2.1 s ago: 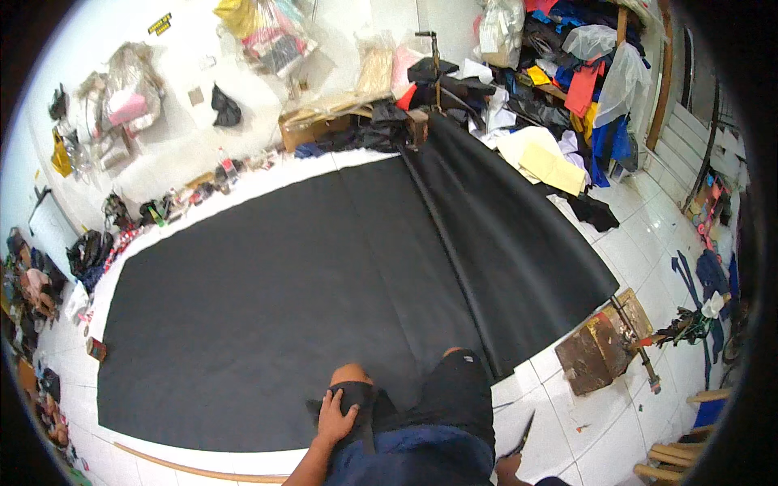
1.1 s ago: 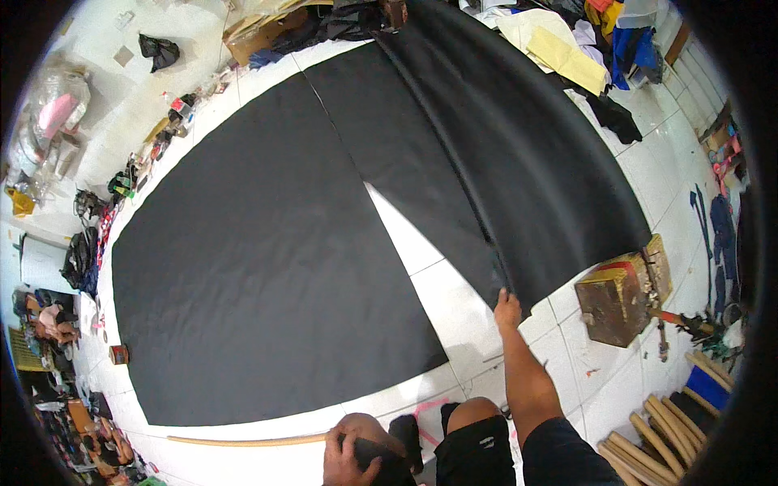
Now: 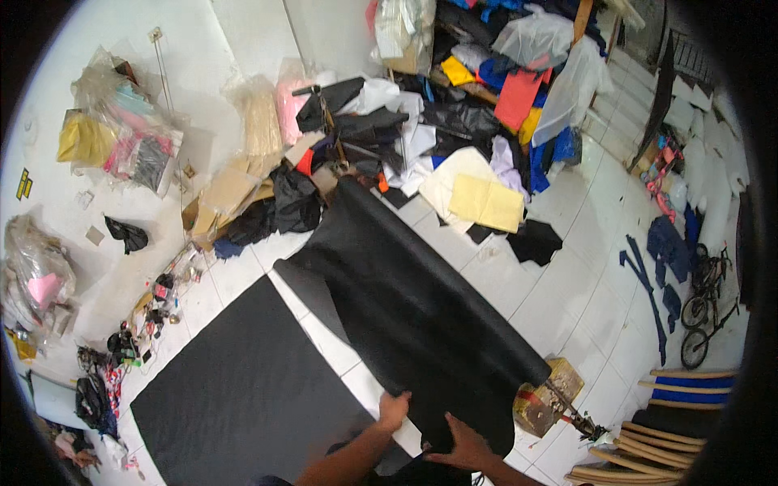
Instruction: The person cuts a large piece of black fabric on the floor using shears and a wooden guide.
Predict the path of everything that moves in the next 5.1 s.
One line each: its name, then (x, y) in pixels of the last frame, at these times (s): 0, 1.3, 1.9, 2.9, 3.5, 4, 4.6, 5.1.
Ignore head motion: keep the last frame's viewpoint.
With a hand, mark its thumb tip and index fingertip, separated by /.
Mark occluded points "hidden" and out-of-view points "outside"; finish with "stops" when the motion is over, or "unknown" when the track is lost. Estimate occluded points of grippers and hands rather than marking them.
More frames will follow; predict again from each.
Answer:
black fabric sheet from the roll: (413, 310) (185, 433) (115, 421) (98, 465) (90, 471) outside outside outside
left hand: (413, 393)/(406, 388) (200, 393)/(205, 388) (158, 430)/(162, 431) (120, 438)/(123, 437) (112, 447)/(115, 445) (116, 457)/(118, 456) (150, 470)/(152, 472) (156, 463)/(158, 460)
right hand: (436, 448)/(449, 422) outside outside outside outside outside outside outside

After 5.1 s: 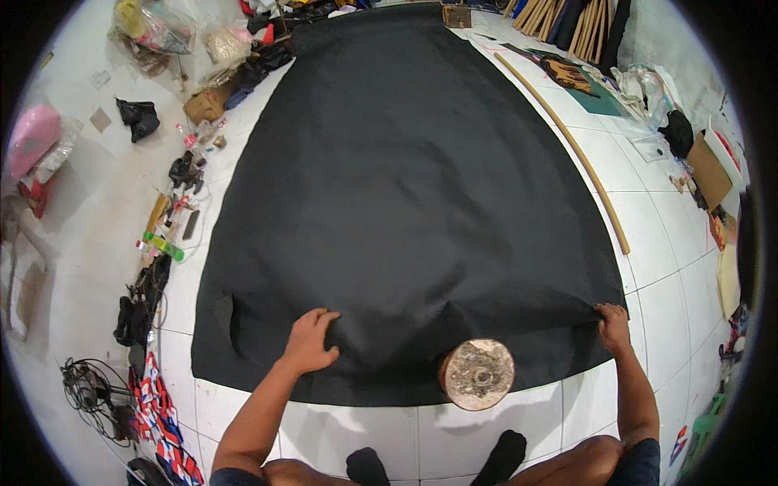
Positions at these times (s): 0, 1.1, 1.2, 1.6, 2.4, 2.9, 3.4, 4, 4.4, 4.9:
black fabric sheet from the roll: (407, 188) (350, 207) (348, 208) (354, 198) (416, 225) (438, 238) (460, 245) (455, 235) (477, 240) (476, 243)
rusty red can weight: (475, 373) (475, 373) (475, 373) (475, 373) (466, 410) (460, 445) stops
left hand: (340, 352)/(333, 327) (206, 350)/(195, 346) (195, 358)/(184, 356) (248, 361)/(258, 369) (306, 366)/(310, 368) (301, 370)/(306, 371) (293, 375)/(293, 377) (292, 385)/(291, 388) (285, 384)/(285, 387) (282, 387)/(281, 390)
right hand: (600, 324)/(595, 309) (609, 318)/(605, 305) (606, 317)/(601, 304) (583, 344)/(584, 325) (464, 422)/(471, 408) (460, 463)/(466, 441) (505, 401)/(514, 406) (615, 360)/(617, 362) (619, 334)/(623, 336) (617, 336)/(621, 338)

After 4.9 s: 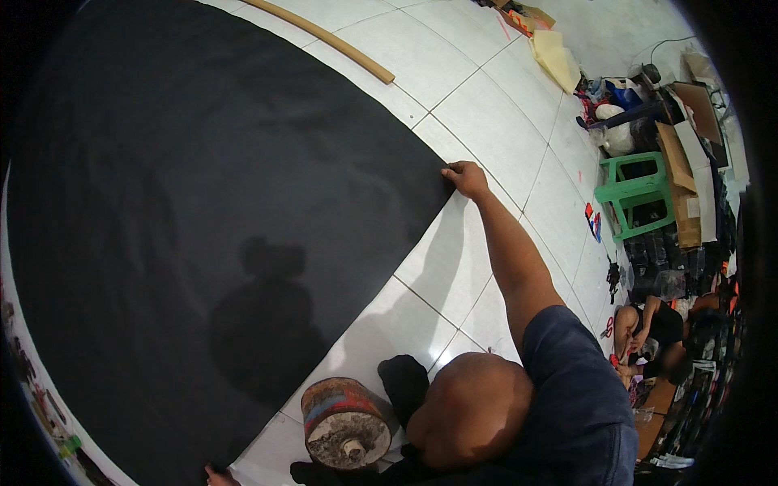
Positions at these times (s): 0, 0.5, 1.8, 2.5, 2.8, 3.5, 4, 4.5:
black fabric sheet from the roll: (194, 200) (193, 202) (126, 344) (166, 213) stops
rusty red can weight: (345, 425) (345, 425) (345, 425) (350, 425) (351, 420) (275, 356) (275, 350) (275, 350)
left hand: (207, 462)/(211, 461) (206, 461)/(208, 459) (202, 481)/outside (259, 438)/(238, 427) (257, 437)/(236, 427) (256, 447)/(234, 437) (244, 461)/(227, 441) outside
right hand: (441, 172)/(448, 169) (442, 173)/(448, 170) (354, 293)/(338, 266) (357, 420)/(330, 398) (380, 420)/(359, 428) (287, 377)/(290, 356) (354, 443)/(311, 400) (669, 238)/(660, 237)

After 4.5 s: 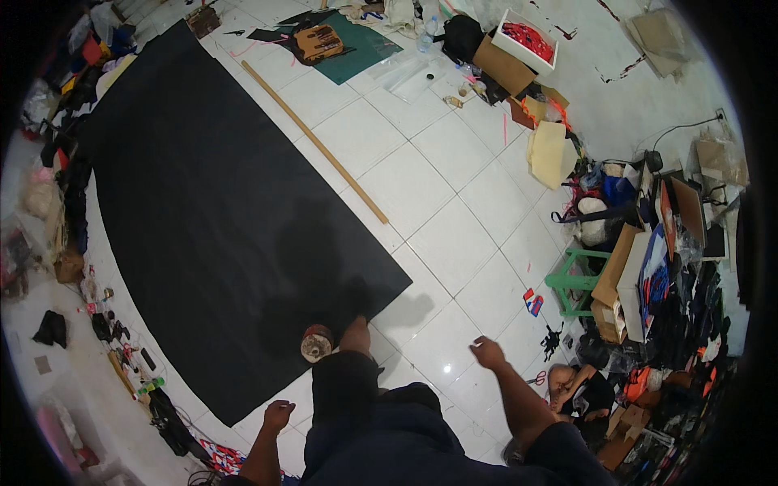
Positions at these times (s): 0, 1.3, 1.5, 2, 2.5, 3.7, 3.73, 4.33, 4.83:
black fabric sheet from the roll: (231, 219) (231, 219) (231, 219) (231, 219) (231, 219) (231, 219) (169, 99) (170, 88) (182, 107)
left hand: (295, 404)/(288, 403) (307, 143)/(308, 153) (286, 108)/(285, 122) (254, 22)/(252, 26) outside (228, 67)/(218, 73) stops
right hand: (468, 349)/(475, 346) (460, 40)/(460, 45) (437, 39)/(438, 45) (400, 22)/(405, 28) outside (200, 50)/(205, 48) (198, 50)/(204, 48) (184, 44)/(191, 46) (193, 59)/(200, 59)

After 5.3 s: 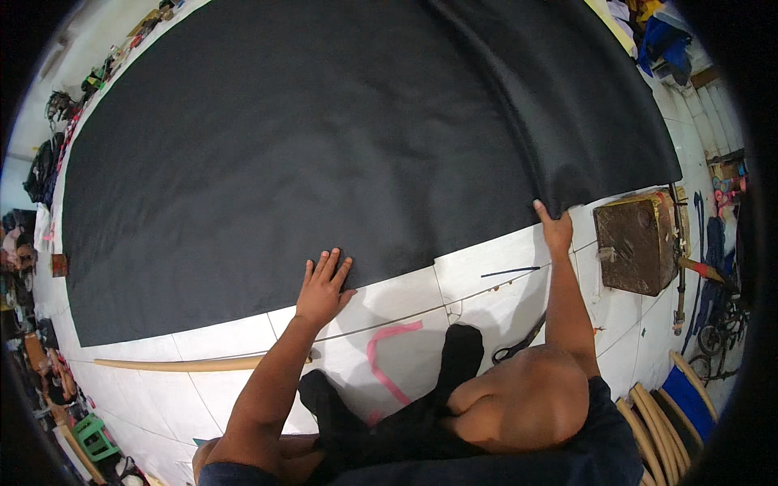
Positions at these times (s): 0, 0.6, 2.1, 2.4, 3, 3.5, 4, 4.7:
black fabric sheet from the roll: (328, 140) (327, 149) (257, 141) stops
long tan guide stick: (194, 366) (194, 366) (194, 366) (190, 367) (170, 269) (239, 97) (333, 63) (184, 355)
left hand: (353, 293)/(348, 257) (351, 293)/(346, 265) (227, 294)/(215, 278) (216, 356)/(211, 377) (204, 282)/(185, 289) unknown
right hand: (540, 204)/(558, 203) (547, 222)/(552, 209) (479, 233)/(482, 208) (496, 255)/(494, 233) (280, 276)/(270, 252) (382, 191)/(392, 177) (427, 191)/(439, 181) (283, 342)/(270, 322)

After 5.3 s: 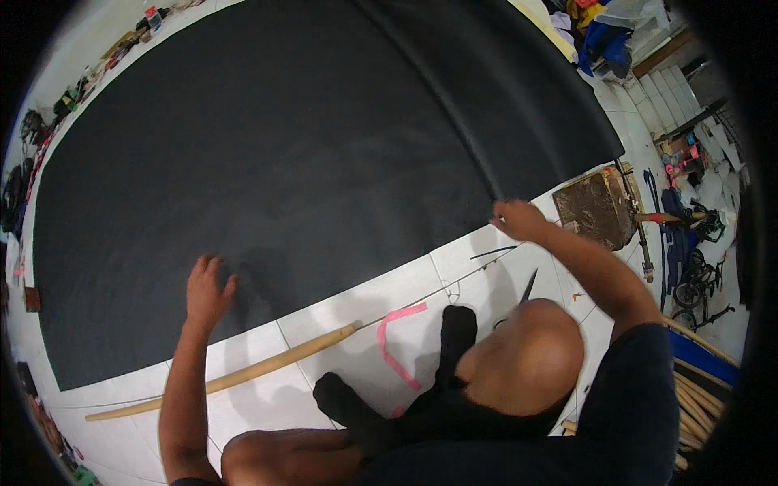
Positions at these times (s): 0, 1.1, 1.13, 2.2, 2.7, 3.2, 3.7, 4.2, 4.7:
black fabric sheet from the roll: (292, 158) (292, 158) (292, 158) (327, 165) (333, 157) (340, 155) (347, 142) stops
black shears: (526, 293) (478, 297) (470, 298) (442, 287) (437, 282) (431, 268) (425, 253) (410, 204) (396, 169)
left hand: (231, 280)/(221, 259) (411, 267)/(412, 252) (411, 266)/(412, 251) (416, 260)/(416, 256) (414, 262)/(415, 258) (413, 266)/(412, 263) (413, 274)/(414, 258) (415, 294)/(411, 264) (420, 298)/(415, 268)
right hand: (494, 224)/(500, 215) (474, 323)/(473, 318) (470, 323)/(470, 319) (441, 317)/(442, 322) (436, 315)/(442, 322) (432, 304)/(437, 312) (424, 286)/(434, 293) (405, 230)/(414, 248) (392, 196)/(403, 213)

